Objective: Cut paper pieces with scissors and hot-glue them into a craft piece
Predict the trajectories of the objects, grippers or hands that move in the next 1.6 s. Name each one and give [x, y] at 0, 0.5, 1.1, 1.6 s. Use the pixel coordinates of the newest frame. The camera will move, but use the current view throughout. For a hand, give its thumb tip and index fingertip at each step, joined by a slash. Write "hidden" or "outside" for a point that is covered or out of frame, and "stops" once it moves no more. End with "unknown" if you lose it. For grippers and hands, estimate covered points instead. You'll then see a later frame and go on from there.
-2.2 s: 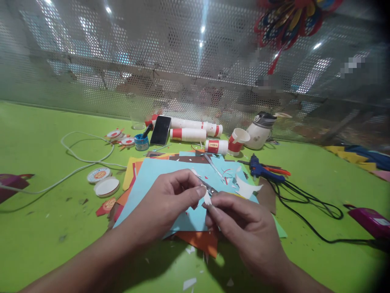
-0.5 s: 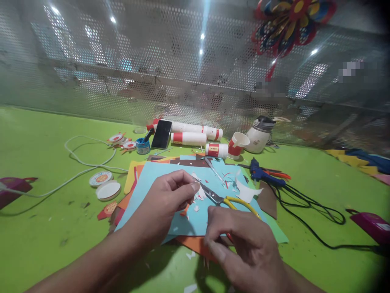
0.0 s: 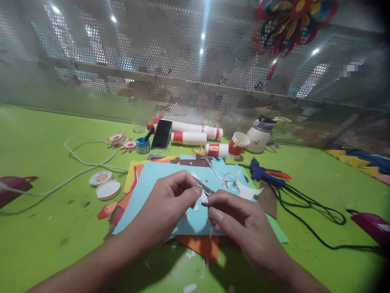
small white fringed paper piece: [204, 197] [206, 201] [207, 204] [207, 205]
left hand: [204, 188]/[197, 198] [207, 193]/[201, 203] stops
right hand: [210, 210]/[205, 212] [212, 210]/[208, 219] stops

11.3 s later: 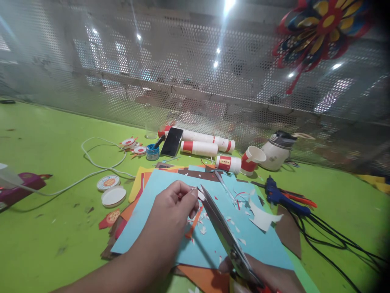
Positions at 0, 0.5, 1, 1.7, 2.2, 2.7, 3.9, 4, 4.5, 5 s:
large scissors with red and yellow handles: hidden hidden [261, 233] [255, 228] [252, 228] [260, 238] [263, 244] [262, 244] [261, 242] [272, 235]
small white fringed paper piece: [200, 195] [201, 195] [213, 211] [227, 240] [227, 242] [227, 242] [230, 249] [230, 249] [219, 228] [227, 237]
left hand: [200, 190]/[196, 203] [200, 188]/[198, 200] [216, 203]/[212, 218] [233, 232]/[230, 247] [230, 231]/[227, 247] [229, 229]/[221, 241] [235, 239]/[225, 250] [235, 240]/[225, 251] [221, 219]/[213, 232] [229, 227]/[223, 242]

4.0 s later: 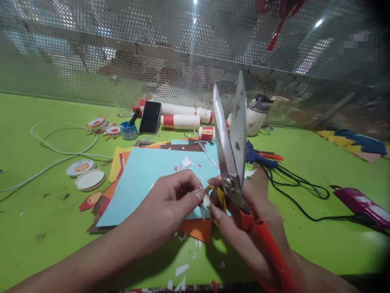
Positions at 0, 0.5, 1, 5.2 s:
large scissors with red and yellow handles: [233, 190] [233, 190] [241, 181] [213, 192]
small white fringed paper piece: [207, 200] [197, 186] [203, 191] [181, 165]
left hand: [210, 192]/[202, 203] [197, 178]/[192, 190] [205, 183]/[200, 196] [183, 158]/[180, 173]
right hand: [213, 205]/[211, 187] [213, 205]/[212, 186] [220, 200]/[219, 180] [208, 201]/[204, 196]

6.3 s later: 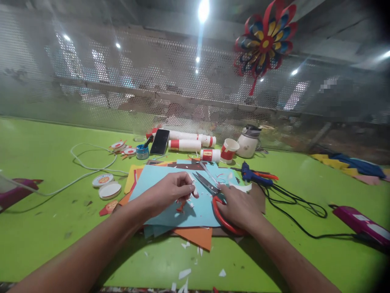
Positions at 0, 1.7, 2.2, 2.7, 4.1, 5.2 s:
large scissors with red and yellow handles: [219, 195] [215, 191] [219, 191] [225, 194] [228, 201] [230, 202]
small white fringed paper piece: [195, 192] [190, 176] stops
left hand: [200, 188]/[194, 192] [192, 174]/[189, 172] [192, 175]/[181, 166] [192, 181]/[189, 167] [191, 185]/[191, 173] [193, 187]/[192, 175]
right hand: [221, 198]/[220, 190] [217, 195]/[212, 201] [227, 198]/[220, 204] [238, 202]/[224, 200] [237, 213]/[226, 215] [240, 215]/[225, 216]

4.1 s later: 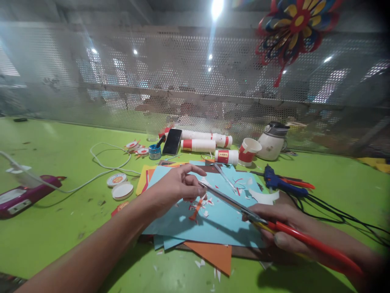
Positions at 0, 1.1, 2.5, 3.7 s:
large scissors with red and yellow handles: [253, 217] [255, 218] [239, 203] hidden
left hand: [206, 193]/[206, 177] [208, 195]/[206, 180] [208, 190]/[206, 186] [202, 174]/[207, 183]
right hand: [268, 236]/[250, 233] [273, 240]/[249, 234] [248, 211]/[243, 201] [210, 191]/[212, 195]

